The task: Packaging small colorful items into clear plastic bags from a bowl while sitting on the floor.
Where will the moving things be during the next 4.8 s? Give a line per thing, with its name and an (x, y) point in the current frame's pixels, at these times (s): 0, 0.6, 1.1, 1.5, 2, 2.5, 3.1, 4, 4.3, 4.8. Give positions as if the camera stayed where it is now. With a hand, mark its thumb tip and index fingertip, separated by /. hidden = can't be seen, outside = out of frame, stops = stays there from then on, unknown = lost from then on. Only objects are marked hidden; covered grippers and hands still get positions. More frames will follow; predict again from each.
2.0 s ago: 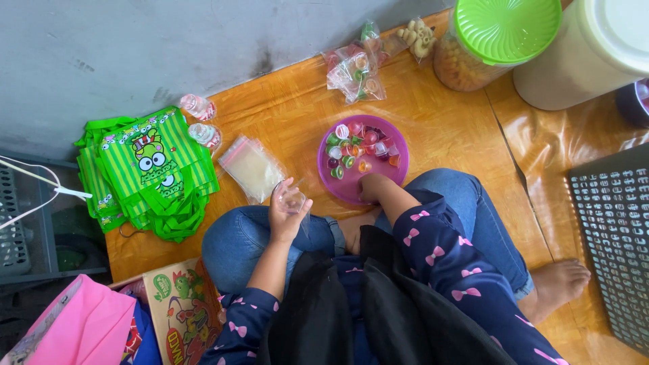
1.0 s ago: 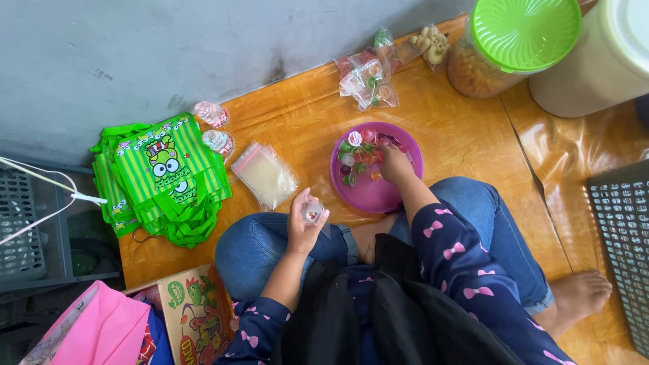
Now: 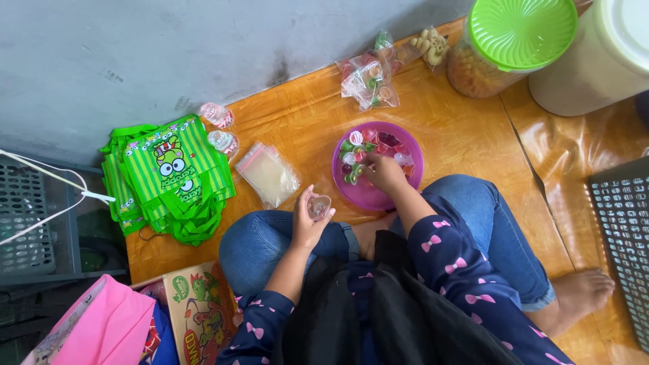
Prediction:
clear plastic bag: (318, 208) (320, 206) (319, 208) (320, 209) (320, 209) (321, 210) (287, 204) (304, 212) (326, 222) (337, 210)
green jelly cup: (351, 177) (351, 177) (351, 177) (351, 177) (347, 178) (337, 180) (324, 190) (298, 212) (323, 230) (342, 220)
left hand: (334, 211)/(311, 187) (334, 211)/(310, 185) (335, 212)/(312, 187) (335, 213)/(313, 187) (334, 211)/(313, 188) (335, 212)/(312, 187) (290, 200)/(260, 190) (319, 223)/(290, 195) (338, 230)/(313, 200) (329, 218)/(323, 215)
right hand: (362, 168)/(361, 163) (356, 193)/(357, 188) (349, 177)/(340, 170) (348, 177)/(346, 164) (343, 177)/(339, 168) (347, 175)/(340, 175) (337, 189)/(329, 180) (287, 235)/(282, 205) (328, 243)/(328, 233) (343, 220)/(343, 210)

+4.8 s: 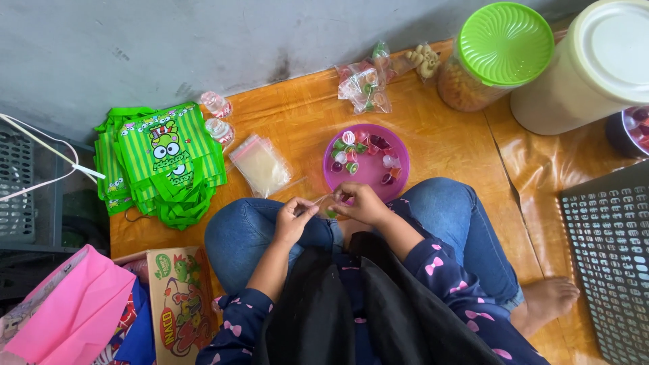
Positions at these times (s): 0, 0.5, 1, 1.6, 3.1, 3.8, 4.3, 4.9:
clear plastic bag: (326, 206) (323, 204) (325, 205) (323, 213) (351, 65) stops
clear plastic bag: hidden hidden hidden hidden hidden hidden (249, 157) (331, 197)
green jelly cup: (331, 213) (321, 210) (325, 208) (324, 214) (354, 65) stops
left hand: (318, 207)/(313, 204) (313, 205)/(307, 204) (310, 203)/(309, 201) (321, 208)/(321, 208) (275, 180)/(266, 173) (269, 174)/(270, 174) (243, 166)/(242, 168) (320, 201)/(312, 192)
right hand: (332, 208)/(333, 198) (337, 201)/(336, 194) (341, 198)/(339, 194) (326, 208)/(329, 206) (353, 125)/(354, 109) (359, 175)/(357, 171) (359, 178)/(357, 175) (338, 201)/(338, 193)

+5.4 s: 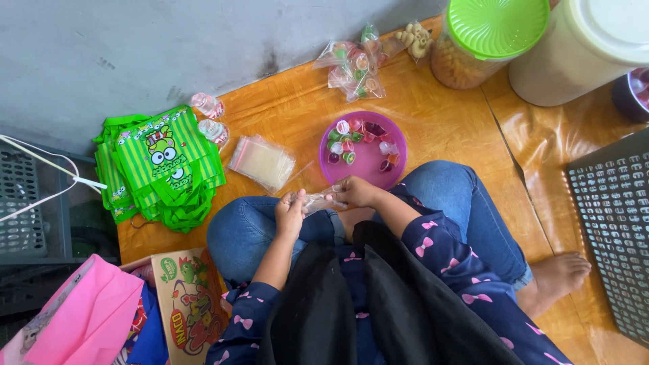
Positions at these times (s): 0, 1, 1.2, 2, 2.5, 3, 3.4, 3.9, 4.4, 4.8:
clear plastic bag: (318, 201) (326, 223) (315, 235) (302, 188) (307, 191) stops
white jelly cup: (385, 148) (385, 148) (385, 148) (336, 181) (307, 202) (309, 199) (307, 197) hidden hidden hidden
red jelly cup: hidden hidden hidden hidden hidden hidden (339, 149) (305, 197) (305, 196) hidden
orange jelly cup: (346, 184) (346, 184) (346, 184) (346, 184) (346, 184) (346, 184) (346, 184) (344, 184) (324, 192) (305, 199)
green jelly cup: (349, 157) (349, 157) (349, 157) (349, 157) (349, 157) (349, 157) (349, 157) (349, 157) (349, 157) (334, 164)
left hand: (303, 188)/(304, 200) (277, 185)/(305, 189) (330, 212)/(331, 212) (318, 192)/(295, 168) (319, 197)/(301, 174) stops
right hand: (329, 197)/(330, 197) (353, 214)/(348, 206) (339, 230)/(332, 225) (360, 172)/(357, 169) (320, 154)/(317, 145) (359, 155)/(346, 143) (332, 158)/(329, 142) (332, 171)/(338, 170) (303, 170)/(302, 176) (347, 181)/(342, 164)

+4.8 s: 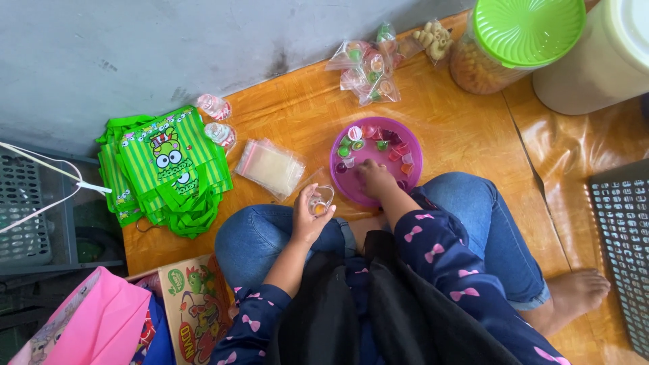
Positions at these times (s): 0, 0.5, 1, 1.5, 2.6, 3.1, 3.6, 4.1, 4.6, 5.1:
clear plastic bag: (320, 201) (320, 202) (321, 200) (326, 199) (328, 209) (319, 198) (348, 157) (354, 86) stops
green jelly cup: (348, 173) (326, 188) (320, 206) hidden hidden (313, 206) (353, 161) (355, 78) stops
left hand: (335, 209)/(316, 186) (330, 210)/(316, 187) (337, 219)/(312, 184) (326, 210)/(316, 211) (331, 212)/(328, 210) (306, 199)/(305, 200) (313, 200)/(313, 194) (288, 174)/(272, 167) (266, 175)/(268, 178) (282, 170)/(271, 175)
right hand: (360, 188)/(355, 169) (324, 197)/(318, 174) (326, 218)/(328, 218) (349, 207)/(349, 194) (330, 212)/(333, 211) (338, 201)/(343, 198) (357, 147)/(360, 147) (367, 179)/(365, 175) (369, 172)/(366, 168) (369, 173)/(366, 169)

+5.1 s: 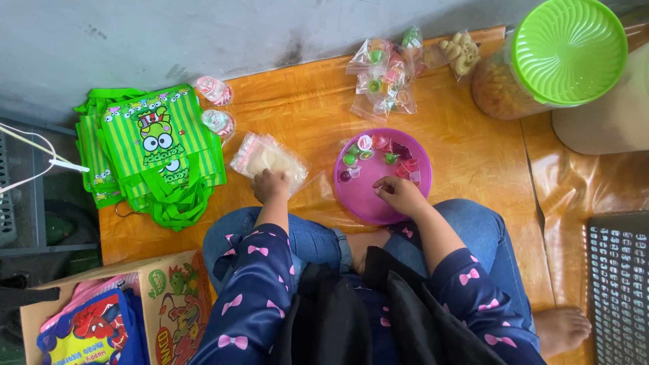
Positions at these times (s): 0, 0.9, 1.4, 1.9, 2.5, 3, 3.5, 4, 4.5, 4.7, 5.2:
clear plastic bag: hidden (244, 149) (287, 181) (255, 218) (202, 239) (314, 220) (332, 216) (341, 201) (367, 173) (345, 194) (337, 205)
clear plastic bag: hidden hidden hidden (317, 201) (280, 175) hidden hidden hidden hidden hidden hidden
clear plastic bag: hidden hidden hidden hidden hidden hidden hidden (313, 208) (266, 161) (275, 168) (278, 173)
left hand: (284, 174)/(271, 176) (228, 160)/(226, 162) (277, 182)/(278, 187) (225, 216)/(233, 220) (183, 247)/(177, 240) (287, 219)/(284, 212) (307, 212)/(303, 219) (304, 208)/(297, 218) (258, 170)/(238, 176) (298, 184)/(274, 172) (325, 210)/(323, 206)
right hand: (377, 193)/(374, 187) (378, 196)/(375, 190) (349, 210)/(362, 165) (329, 204)/(331, 200) (285, 172)/(294, 147) (322, 231)/(322, 216) (341, 214)/(348, 201) (365, 195)/(370, 195) (393, 179)/(402, 174) (372, 196)/(376, 186) (345, 212)/(347, 201)

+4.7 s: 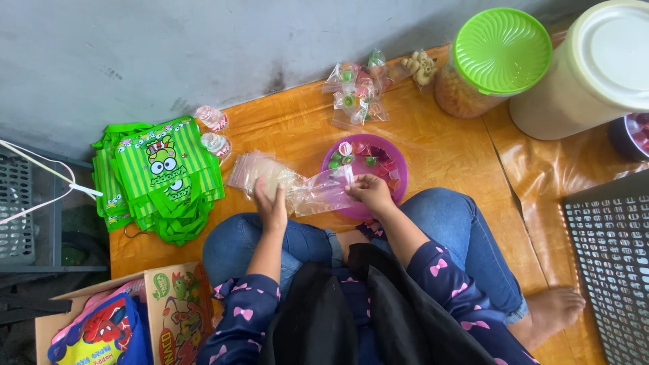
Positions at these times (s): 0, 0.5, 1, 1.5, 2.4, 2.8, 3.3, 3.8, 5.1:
clear plastic bag: (324, 191) (320, 202) (317, 209) (320, 211) (293, 208) (290, 209) (314, 213) (303, 204) (309, 207)
white jelly cup: hidden hidden hidden hidden hidden hidden (319, 203) (301, 208) (305, 210)
left hand: (281, 184)/(261, 178) (309, 207)/(307, 204) (303, 209)/(299, 213) (301, 220)/(295, 212) (299, 201)/(277, 184) (306, 204)/(283, 188) (330, 222)/(309, 197) (318, 208)/(297, 189) (320, 216)/(307, 194)
right hand: (349, 189)/(352, 180) (326, 207)/(328, 198) (330, 207)/(332, 198) (340, 214)/(340, 208) (377, 176)/(385, 165) (362, 205)/(361, 195) (317, 207)/(314, 190) (353, 180)/(355, 161) (323, 202)/(325, 184)

